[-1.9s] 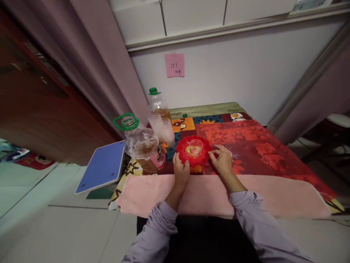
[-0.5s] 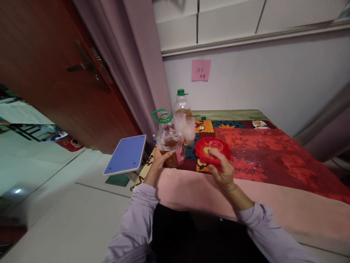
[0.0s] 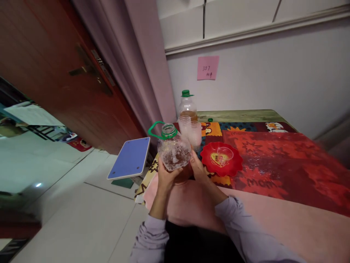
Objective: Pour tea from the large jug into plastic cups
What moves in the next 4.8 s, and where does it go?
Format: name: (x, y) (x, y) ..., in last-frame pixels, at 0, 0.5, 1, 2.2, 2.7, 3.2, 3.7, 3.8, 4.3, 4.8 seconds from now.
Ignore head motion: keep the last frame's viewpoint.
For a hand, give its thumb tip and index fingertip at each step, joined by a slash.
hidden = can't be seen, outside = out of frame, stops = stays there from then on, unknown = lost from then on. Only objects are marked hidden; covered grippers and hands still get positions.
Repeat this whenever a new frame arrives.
large tea jug with green handle: (176, 156) (178, 154) (174, 166) (174, 174) (173, 173) (175, 169) (177, 166) stops
left hand: (182, 167)/(168, 153) (184, 166)/(168, 149) (178, 179)/(165, 157) (142, 169)/(150, 166) (145, 177)/(154, 171) (146, 169)/(155, 165) (147, 166)/(159, 161) (147, 167)/(158, 162) (156, 167)/(157, 161) (156, 167)/(157, 161)
right hand: (190, 157)/(187, 146) (189, 166)/(185, 147) (185, 188)/(175, 161) (198, 174)/(195, 149) (199, 174)/(196, 148) (203, 170)/(200, 147) (204, 164)/(204, 146) (205, 166)/(203, 146) (203, 163)/(204, 147) (203, 161)/(204, 149)

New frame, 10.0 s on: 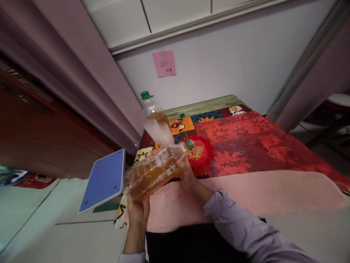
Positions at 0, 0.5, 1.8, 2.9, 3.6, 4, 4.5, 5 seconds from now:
large tea jug with green handle: (156, 172) (156, 171) (156, 164) (154, 167) hidden hidden (149, 168) (149, 167)
clear plastic cup: (197, 150) (197, 150) (197, 150) (200, 130) (253, 109) (250, 111) (250, 113) (250, 115)
left hand: (129, 186)/(134, 178) (128, 186)/(134, 174) (156, 180)/(140, 161) (154, 180)/(137, 161) unknown
right hand: (177, 160)/(177, 154) (173, 167)/(177, 149) (167, 178)/(170, 146) (197, 131)/(202, 124) (247, 109)/(260, 103) (245, 111)/(257, 105) (221, 107)/(222, 101) (163, 135)/(161, 137)

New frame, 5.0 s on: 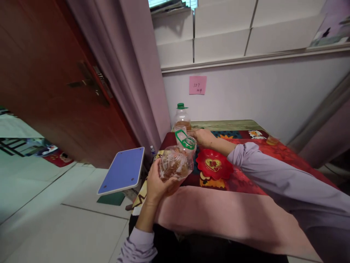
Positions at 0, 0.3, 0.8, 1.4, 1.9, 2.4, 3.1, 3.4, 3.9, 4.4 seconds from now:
large tea jug with green handle: (176, 163) (175, 163) (176, 162) (177, 161) (179, 160) (180, 161) (187, 162) (181, 169) (182, 169) (175, 174)
clear plastic cup: (185, 134) (185, 134) (200, 123) (214, 160) stops
left hand: (175, 176)/(161, 159) (174, 175)/(160, 159) (174, 174)/(161, 158) (175, 172)/(163, 158) (177, 171)/(164, 157) (178, 172)/(165, 156) (189, 176)/(173, 155) (152, 168)/(154, 164) (151, 171)/(161, 167) (152, 172)/(156, 168)
right hand: (192, 139)/(189, 140) (191, 137)/(191, 140) (206, 126)/(204, 125) (218, 161)/(214, 159) (214, 158)/(215, 149) (211, 160)/(215, 150) (200, 170)/(194, 151) (201, 168)/(197, 150) (204, 167)/(200, 150) unknown

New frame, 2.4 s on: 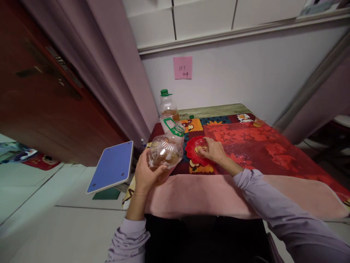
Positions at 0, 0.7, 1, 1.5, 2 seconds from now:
large tea jug with green handle: (166, 153) (173, 153) (167, 161) (169, 161) (162, 166)
left hand: (164, 164)/(150, 150) (175, 167)/(158, 147) (136, 163)/(139, 159) (136, 166)/(148, 161) (136, 168)/(141, 163)
right hand: (199, 149)/(203, 138) (184, 161)/(180, 141) (186, 158)/(183, 140) (189, 157)/(186, 139) unknown

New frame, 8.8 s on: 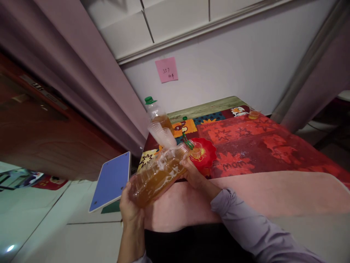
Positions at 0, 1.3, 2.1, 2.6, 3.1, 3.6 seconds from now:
large tea jug with green handle: (158, 176) (161, 168) (156, 169) (154, 171) stops
clear plastic cup: (197, 152) hidden (195, 142) (238, 111) (242, 112) (242, 112)
left hand: (131, 181)/(134, 178) (163, 190)/(145, 163) (156, 187)/(139, 165) (156, 183)/(138, 162) unknown
right hand: (180, 162)/(176, 153) (172, 174)/(168, 149) (192, 145)/(194, 137) (233, 109)/(241, 105) (237, 110)/(244, 106) (238, 104)/(248, 101)

